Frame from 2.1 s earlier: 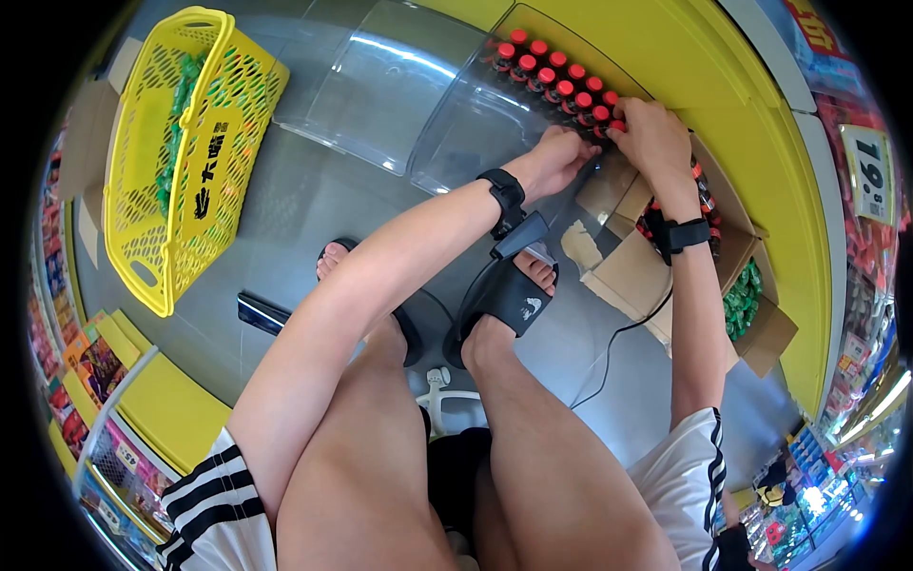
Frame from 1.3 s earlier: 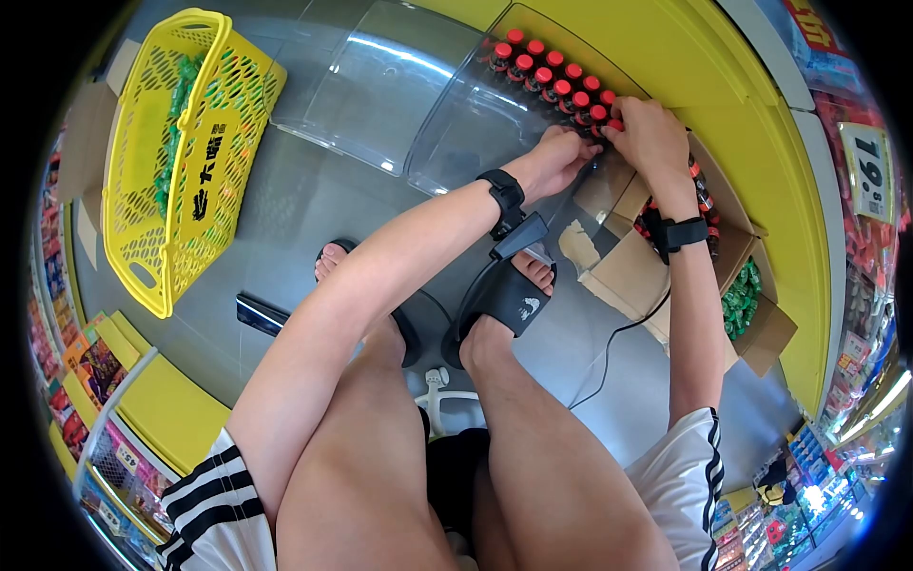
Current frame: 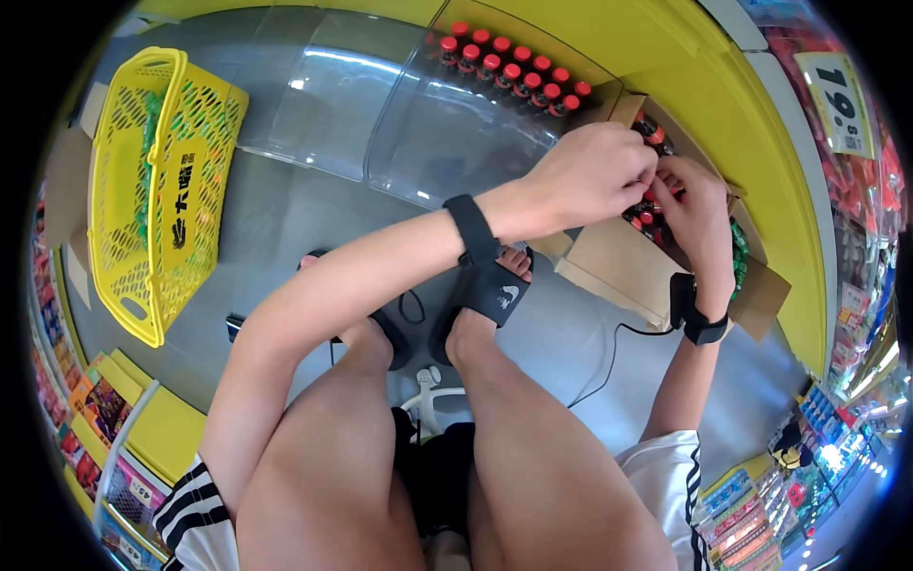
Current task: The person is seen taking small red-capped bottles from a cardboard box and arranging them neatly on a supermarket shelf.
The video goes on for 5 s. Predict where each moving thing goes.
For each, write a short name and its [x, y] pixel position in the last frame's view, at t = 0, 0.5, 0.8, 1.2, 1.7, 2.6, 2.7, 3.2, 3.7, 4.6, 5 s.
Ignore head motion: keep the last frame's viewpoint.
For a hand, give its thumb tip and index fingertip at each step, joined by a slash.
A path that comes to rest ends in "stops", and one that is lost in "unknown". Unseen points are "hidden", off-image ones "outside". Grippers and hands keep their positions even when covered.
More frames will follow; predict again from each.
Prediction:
small red-capped cola bottle: hidden hidden hidden hidden [655, 194] [497, 109] [483, 104] [446, 80] [437, 78] [427, 71] [425, 72]
left hand: [638, 185]/[634, 180] [618, 182]/[615, 186] [609, 182]/[599, 182] [617, 181]/[605, 184] [631, 182]/[633, 170] [505, 125]/[500, 97] [492, 116]/[484, 94] [454, 97]/[442, 90] [448, 99]/[434, 89] [462, 114]/[444, 90] [460, 114]/[443, 93]
right hand: [656, 179]/[655, 168] [632, 208]/[632, 199] [628, 203]/[629, 193] [637, 199]/[637, 190] [670, 200]/[666, 183] [529, 102]/[531, 84] [507, 100]/[511, 83] [459, 74]/[457, 62] [452, 73]/[443, 61] [439, 63]/[432, 48] [437, 63]/[433, 49]

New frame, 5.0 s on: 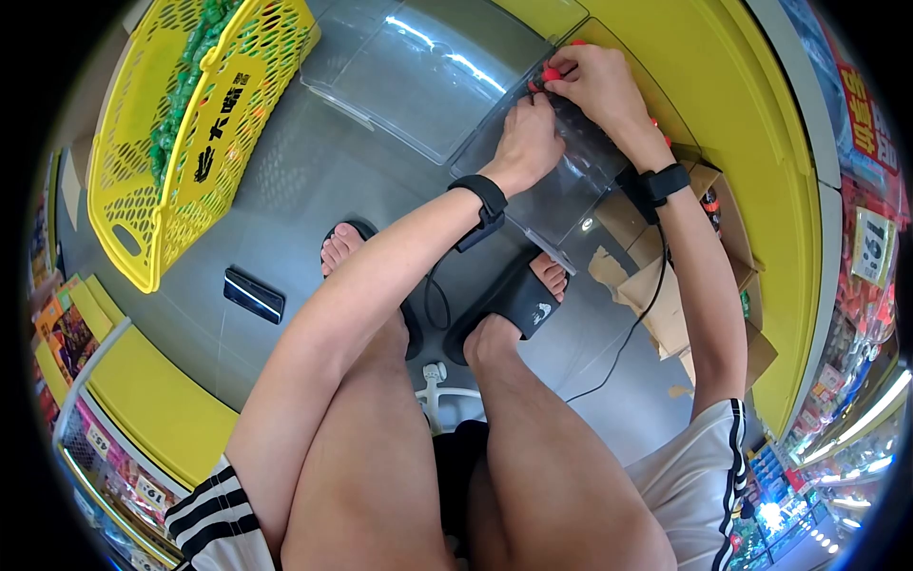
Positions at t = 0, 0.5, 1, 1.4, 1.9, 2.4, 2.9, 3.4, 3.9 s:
small red-capped cola bottle: [542, 80] [546, 78] [547, 78] [546, 78] [545, 77] [550, 77] [569, 83] [548, 78] [547, 75]
left hand: [551, 129]/[539, 103] [554, 124]/[542, 99] [556, 126]/[542, 103] [553, 126]/[542, 102] [556, 130]/[547, 107] [552, 126]/[548, 97] [589, 152]/[592, 135] [570, 133]/[567, 111] [557, 131]/[553, 110]
right hand: [554, 75]/[553, 59] [554, 71]/[557, 58] [556, 74]/[560, 58] [558, 72]/[562, 56] [562, 74]/[565, 57] [571, 70]/[571, 51] [647, 113]/[649, 91] [564, 71]/[568, 53] [556, 72]/[557, 62]

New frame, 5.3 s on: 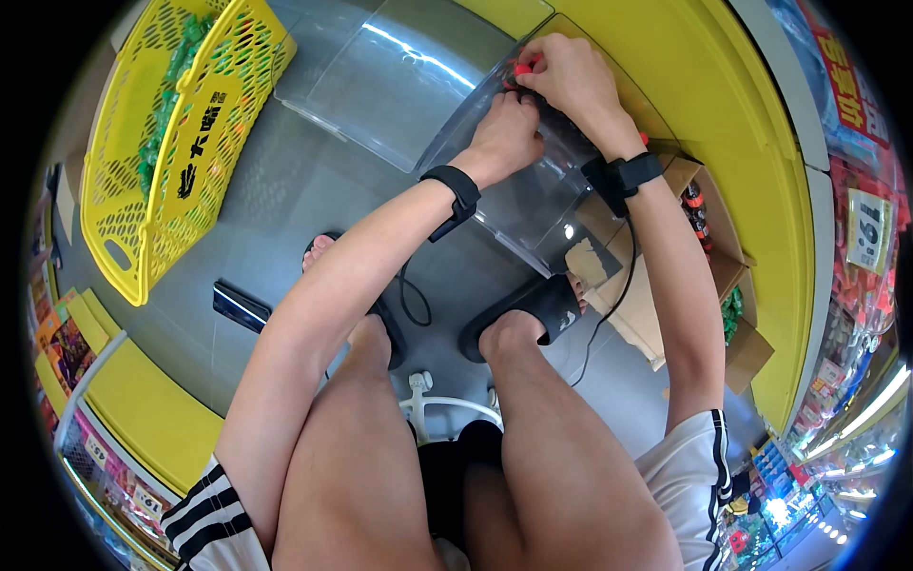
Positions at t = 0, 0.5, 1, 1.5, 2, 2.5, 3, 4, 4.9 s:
small red-capped cola bottle: hidden hidden hidden hidden [687, 188] [696, 210] [697, 212] [677, 214] hidden
left hand: [535, 132]/[526, 109] [530, 133]/[526, 106] [616, 166]/[632, 151] [670, 235]/[675, 235] [661, 224]/[656, 226] [678, 212]/[684, 206] [673, 202]/[678, 194] [691, 234]/[703, 217] [665, 232]/[663, 237]
right hand: [526, 71]/[526, 60] [528, 70]/[536, 58] [628, 169]/[628, 149] [702, 235]/[702, 222] [694, 231]/[688, 220] [704, 231]/[706, 221] [699, 220]/[706, 204] [703, 231]/[702, 213] [662, 253]/[665, 242]

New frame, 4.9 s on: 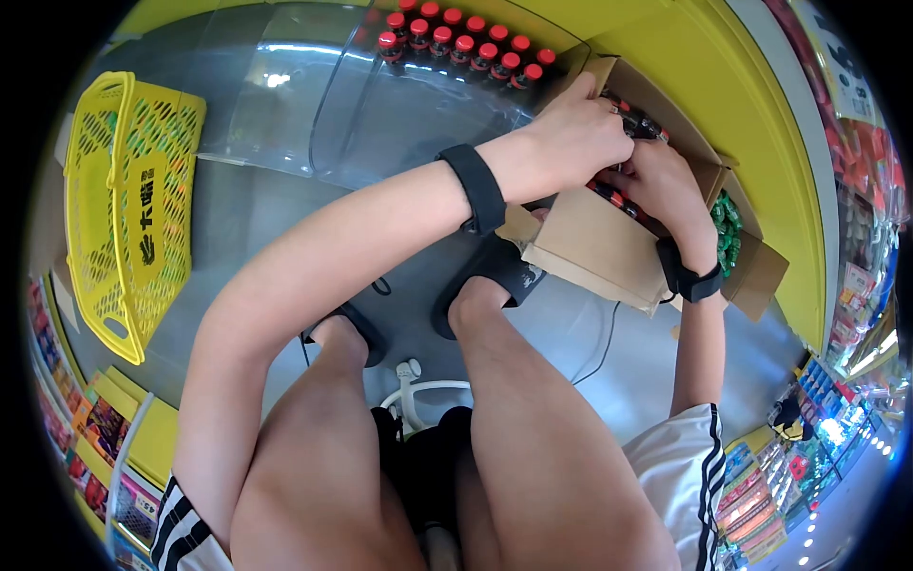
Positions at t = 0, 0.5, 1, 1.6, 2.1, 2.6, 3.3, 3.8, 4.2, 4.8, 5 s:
small red-capped cola bottle: hidden hidden hidden [629, 164] [645, 152] [526, 101] [429, 74] [415, 67] [412, 60] stops
left hand: [596, 146]/[597, 152] [576, 150]/[574, 155] [583, 150]/[578, 153] [582, 146]/[582, 153] [595, 140]/[610, 121] [495, 120]/[503, 80] [427, 91]/[417, 70] [414, 88]/[407, 69] [424, 96]/[412, 79] [423, 101]/[412, 68] [422, 98]/[413, 65]
right hand: [612, 172]/[612, 160] [618, 176]/[618, 164] [619, 168]/[612, 158] [633, 174]/[629, 156] [668, 164]/[669, 141] [561, 102]/[562, 75] [429, 59]/[433, 47] [415, 58]/[410, 42] [417, 49]/[408, 35] [414, 41]/[401, 25] [414, 42]/[402, 26]

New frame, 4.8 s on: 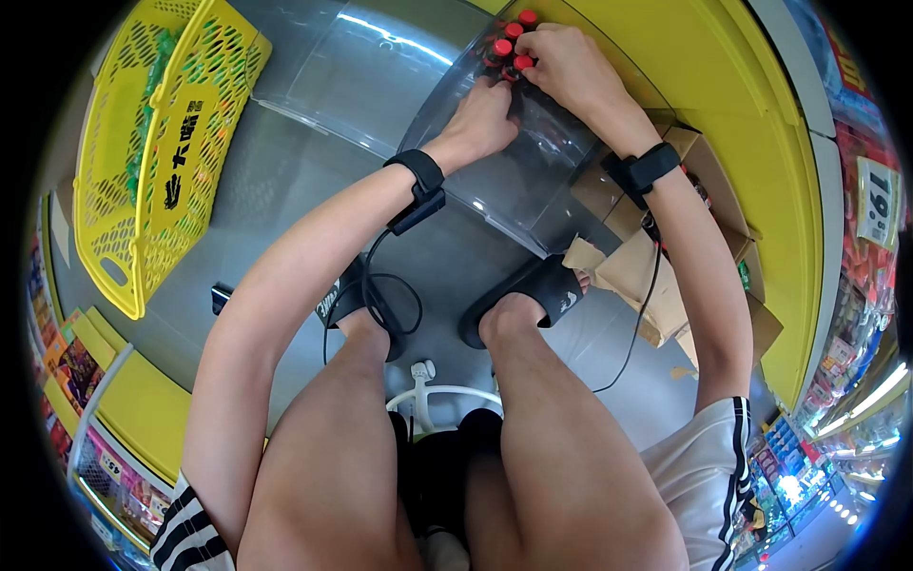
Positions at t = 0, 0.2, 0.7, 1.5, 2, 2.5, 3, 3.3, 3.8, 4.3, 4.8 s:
left hand: [513, 117]/[506, 80] [512, 113]/[508, 78] [509, 112]/[508, 79] [512, 115]/[512, 76] [561, 126]/[551, 117] [693, 221]/[686, 212] [711, 217]/[710, 211] [717, 209]/[720, 209] [694, 188]/[699, 191] [693, 197]/[692, 199] [687, 204]/[692, 209]
right hand: [530, 60]/[522, 39] [529, 60]/[522, 41] [526, 58]/[522, 37] [524, 58]/[523, 45] [582, 84]/[574, 61] [719, 211]/[721, 194] [714, 225]/[720, 216] [709, 219]/[714, 212] [706, 219]/[707, 203] stops

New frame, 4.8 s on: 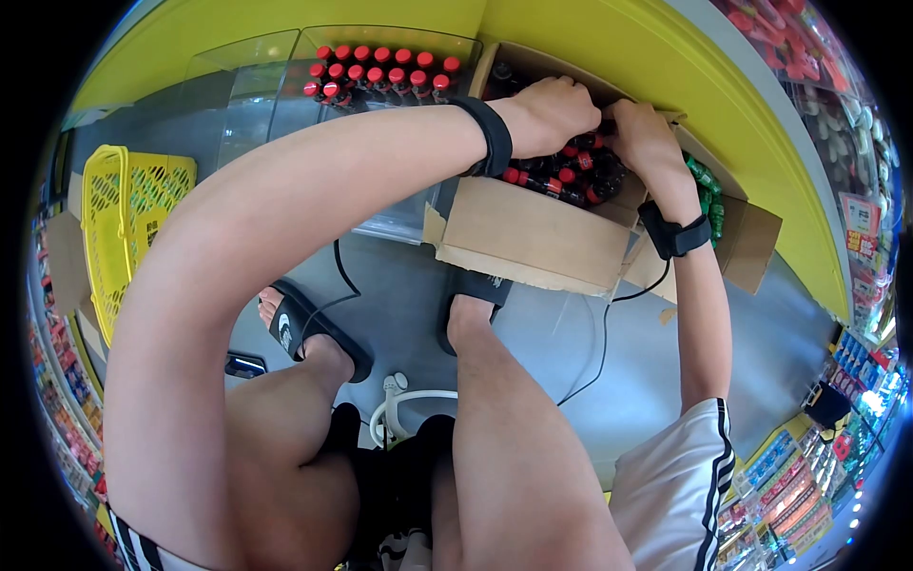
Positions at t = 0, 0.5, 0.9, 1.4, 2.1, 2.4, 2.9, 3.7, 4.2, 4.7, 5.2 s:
small red-capped cola bottle: hidden hidden [581, 107] [455, 80] [336, 103] [346, 111] [351, 97] [352, 96] [353, 97] [346, 99] [342, 99]
left hand: [555, 121]/[569, 123] [550, 124]/[562, 116] [523, 109]/[541, 94] [421, 109]/[419, 78] [341, 123]/[329, 109] [347, 127]/[338, 116] [356, 122]/[347, 108] [365, 131]/[351, 103] [364, 132]/[353, 106] [374, 142]/[355, 102] [368, 143]/[348, 98]
right hand: [610, 133]/[604, 115] [606, 131]/[610, 115] [607, 115]/[608, 98] [485, 71]/[482, 43] [328, 98]/[330, 84] [340, 104]/[338, 93] [347, 93]/[340, 81] [353, 90]/[340, 79] [351, 84]/[344, 73] stops

